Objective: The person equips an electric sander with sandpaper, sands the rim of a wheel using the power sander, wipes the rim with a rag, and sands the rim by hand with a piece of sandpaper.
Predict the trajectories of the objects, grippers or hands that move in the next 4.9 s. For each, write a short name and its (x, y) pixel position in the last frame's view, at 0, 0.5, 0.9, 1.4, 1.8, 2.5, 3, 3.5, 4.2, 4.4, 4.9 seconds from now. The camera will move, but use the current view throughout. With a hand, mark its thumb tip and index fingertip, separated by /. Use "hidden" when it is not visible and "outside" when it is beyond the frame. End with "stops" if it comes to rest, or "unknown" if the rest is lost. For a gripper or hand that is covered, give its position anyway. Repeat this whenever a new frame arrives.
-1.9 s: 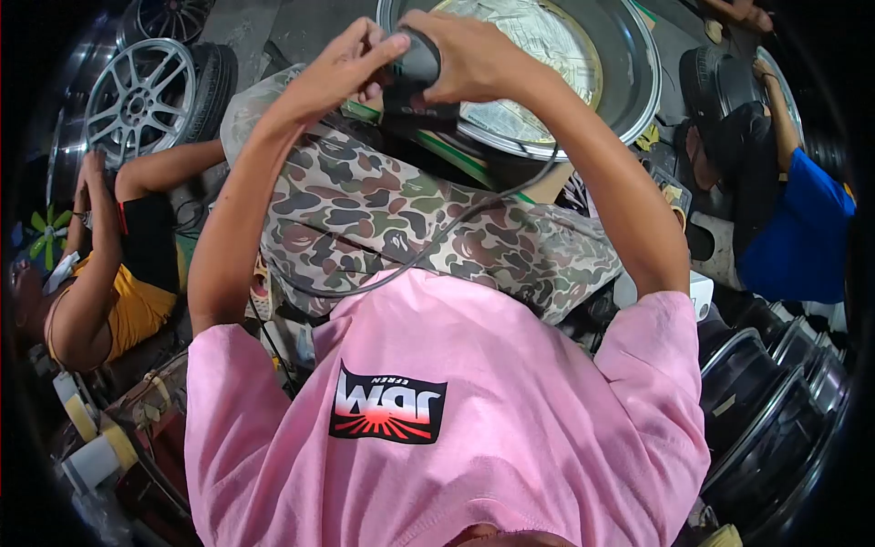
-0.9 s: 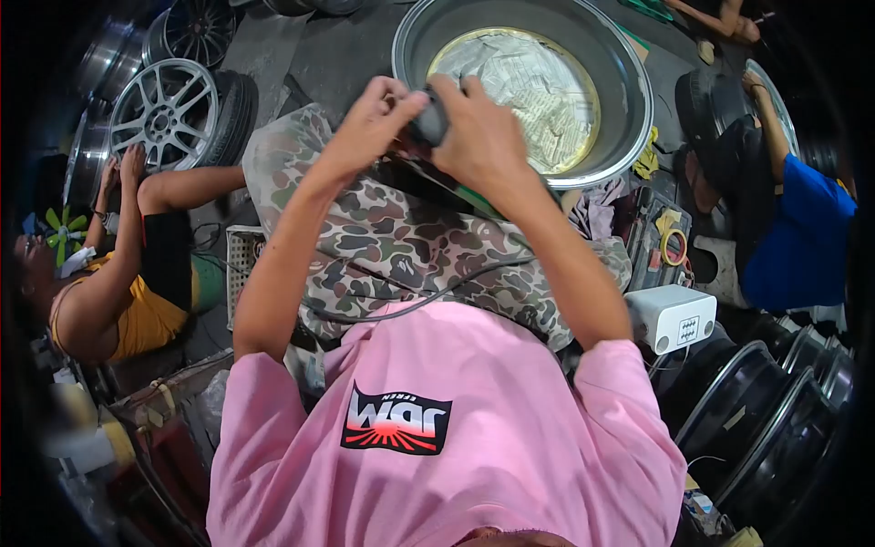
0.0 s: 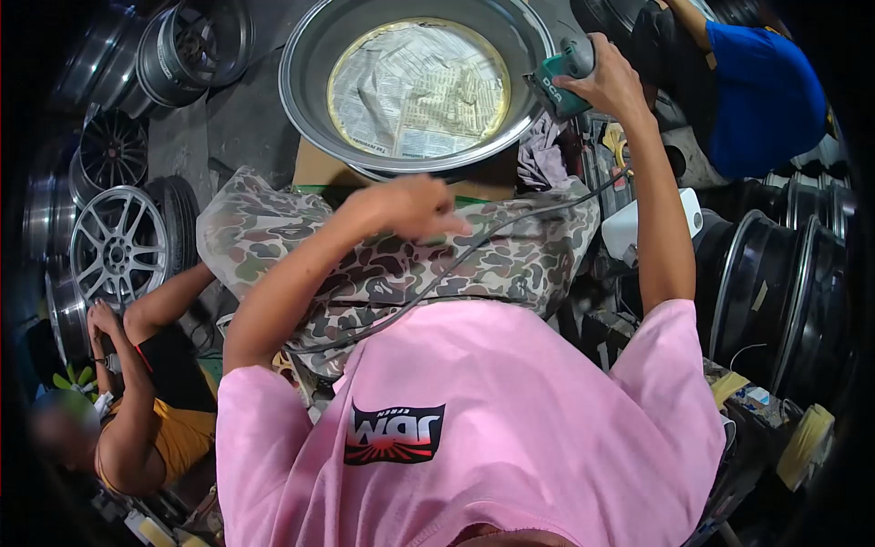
green and grey corded electric sander: (562, 79) (545, 95) (469, 149) (554, 29) (561, 47) (562, 55) (556, 16) (574, 49) outside outside outside
left hand: (469, 228)/(436, 219) (445, 289)/(438, 259) (421, 275)/(417, 267) (445, 185)/(427, 185) (442, 197)/(431, 192) (450, 201)/(453, 196) (468, 183)/(463, 179) (464, 187)/(460, 181) (375, 77)/(397, 59) (376, 75)/(398, 56) (389, 112)/(398, 100)
right hand: (560, 81)/(585, 40) (538, 99)/(566, 57) (474, 167)/(503, 104) (543, 28)/(578, 3) (550, 44)/(587, 16) (550, 58)/(591, 29) (548, 13)/outside (563, 38)/(608, 31) outside outside outside

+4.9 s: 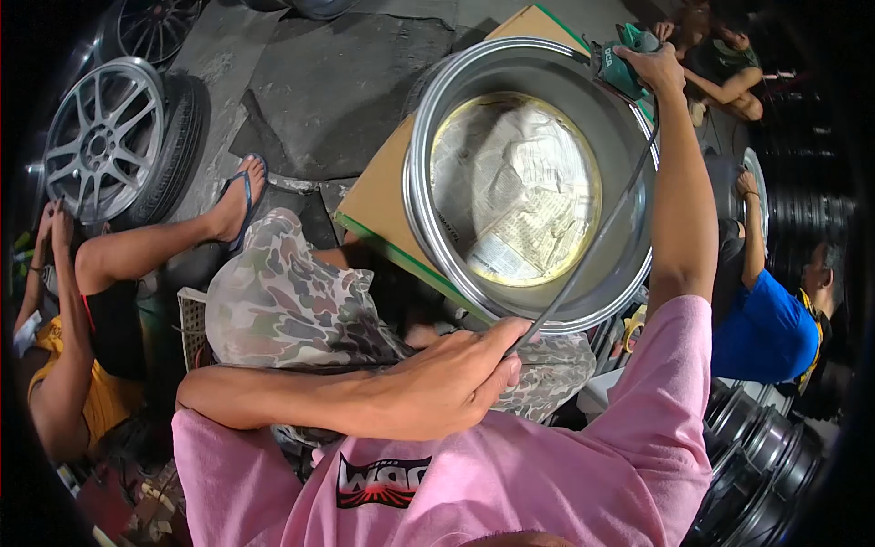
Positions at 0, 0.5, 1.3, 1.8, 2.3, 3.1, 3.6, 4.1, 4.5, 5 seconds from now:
green and grey corded electric sander: (622, 62) (449, 57) (576, 381) (473, 372) (460, 352) (420, 274) (562, 398) (458, 363) (394, 135) (467, 376)
left hand: (510, 368)/(523, 330) (486, 385)/(475, 366) (422, 463)/(423, 442) (525, 421)/(503, 401) (588, 312)/(542, 277) (577, 241)/(516, 216) (647, 389)/(619, 367) (577, 329)/(540, 301) (518, 33)/(475, 46) (552, 312)/(526, 293)
right hand: (614, 47)/(661, 49) (437, 45)/outside (573, 401)/(601, 355) (453, 335)/(462, 269) (446, 331)/(466, 293) (415, 261)/(446, 223) (558, 386)/(585, 348) (451, 339)/(464, 291) (403, 116)/(418, 78) (442, 318)/(453, 288)

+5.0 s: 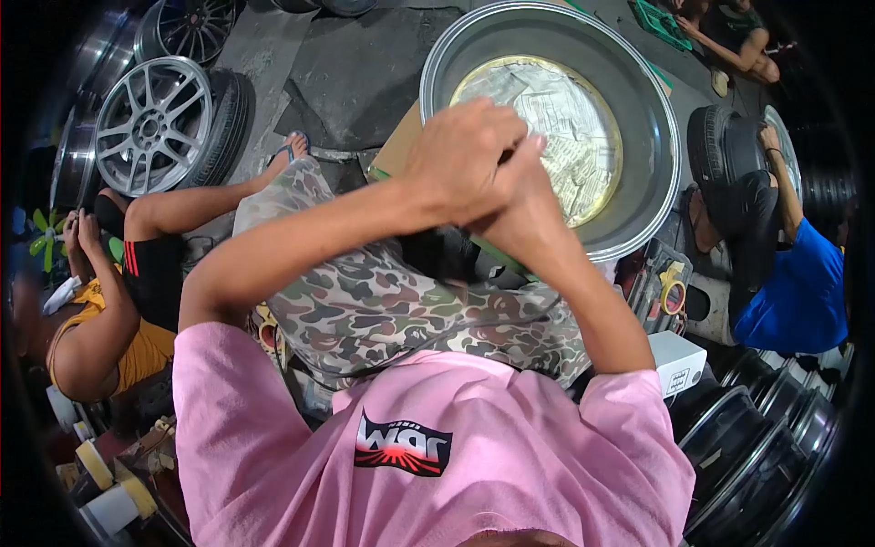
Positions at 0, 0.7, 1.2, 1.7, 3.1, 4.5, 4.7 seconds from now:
green and grey corded electric sander: (479, 232) outside (652, 51) outside (422, 129) (626, 27) outside
left hand: (531, 139)/(512, 139) (484, 117)/(443, 115) (466, 254)/(459, 234) (462, 255)/(459, 234) (426, 370)/(426, 350) (518, 274)/(509, 262) (523, 280)/(514, 267)
right hand: (453, 186)/(459, 160) outside (641, 36)/(688, 39) outside (430, 150)/(429, 75) (626, 17)/(662, 8) outside

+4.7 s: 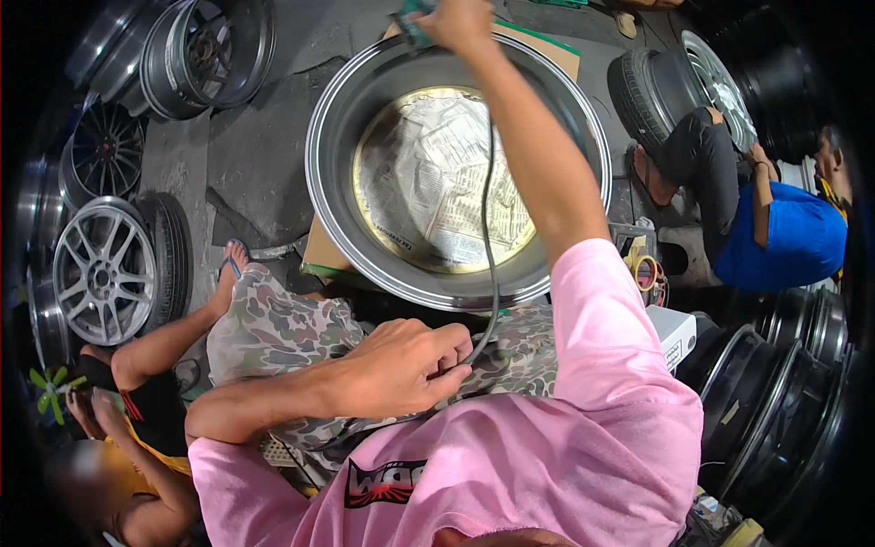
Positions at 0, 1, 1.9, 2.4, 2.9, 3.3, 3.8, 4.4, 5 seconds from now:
green and grey corded electric sander: (417, 22) (543, 37) (354, 36) (589, 83) (622, 149) (602, 127) (616, 137) (627, 200) (618, 251)
left hand: (463, 373)/(452, 361) (452, 366)/(439, 354) (474, 361)/(465, 346) (476, 381)/(463, 366) (472, 407)/(472, 390) (487, 392)/(482, 377) (489, 394)/(481, 377) (471, 424)/(468, 407) outside
right hand: (420, 8)/outside (534, 23)/(580, 3) (365, 19)/outside (586, 84)/(612, 39) (622, 154)/(643, 100) (608, 136)/(592, 75) (625, 156)/(628, 91) (633, 206)/(657, 153) (615, 260)/(654, 206)

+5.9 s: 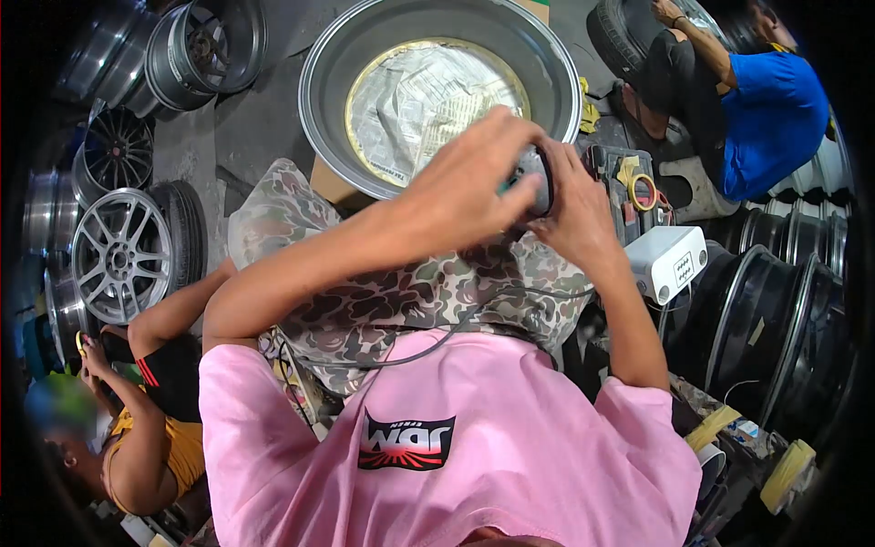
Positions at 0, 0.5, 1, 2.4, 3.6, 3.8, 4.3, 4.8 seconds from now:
green and grey corded electric sander: (528, 189) (535, 175) (507, 187) (232, 234) hidden hidden hidden hidden
pale pink rag: (560, 196) (560, 196) (560, 196) (560, 196) (610, 167) (671, 202) (642, 193) (567, 88)
left hand: (538, 193)/(546, 159) (530, 171)/(526, 147) (507, 213)/(525, 141) (228, 238)/(204, 246) (328, 91)/(328, 66) (603, 231)/(629, 149) (613, 237)/(625, 210) (463, 280)/(466, 255)
right hand: (526, 208)/(542, 142) (528, 197)/(562, 138) (503, 212)/(527, 142) (546, 214)/(551, 201) (632, 179)/(638, 186) (691, 206)/(704, 214) (622, 243)/(557, 214) (563, 96)/(575, 88)

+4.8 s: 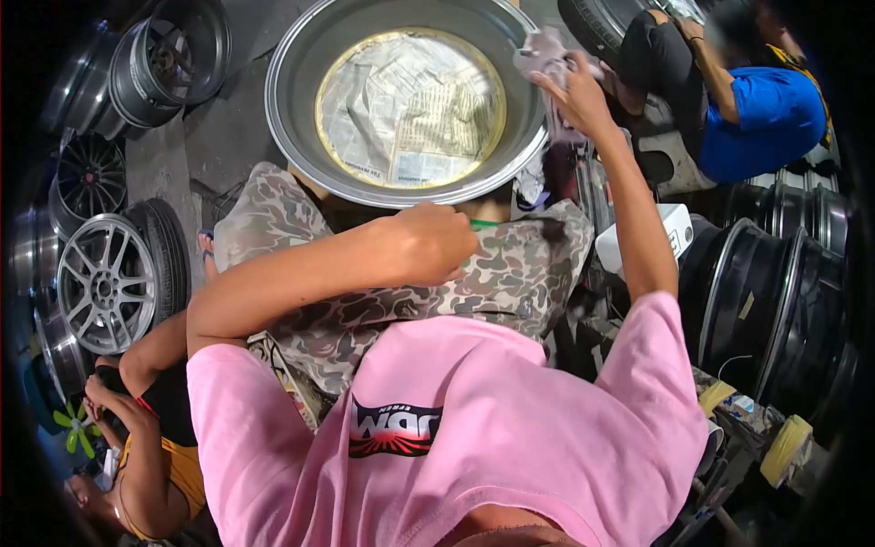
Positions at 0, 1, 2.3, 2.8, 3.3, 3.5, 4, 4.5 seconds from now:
pale pink rag: (550, 71) (529, 45) (574, 174) (558, 198) (556, 195) (544, 218) (562, 203) (546, 212)
left hand: (452, 276)/(454, 250) (283, 137)/(282, 118) (238, 85)/(229, 96) (251, 74)/(236, 101) (468, 152)/(467, 138) (497, 194)/(504, 176) (483, 212)/(471, 206) (433, 171)/(417, 166)
right hand: (545, 79)/(557, 71) (530, 55)/(537, 38) (590, 154)/(601, 142) (566, 176)/(575, 167) (556, 184)/(564, 167) (550, 212)/(560, 193) (535, 185)/(536, 179) (511, 184)/(511, 186)

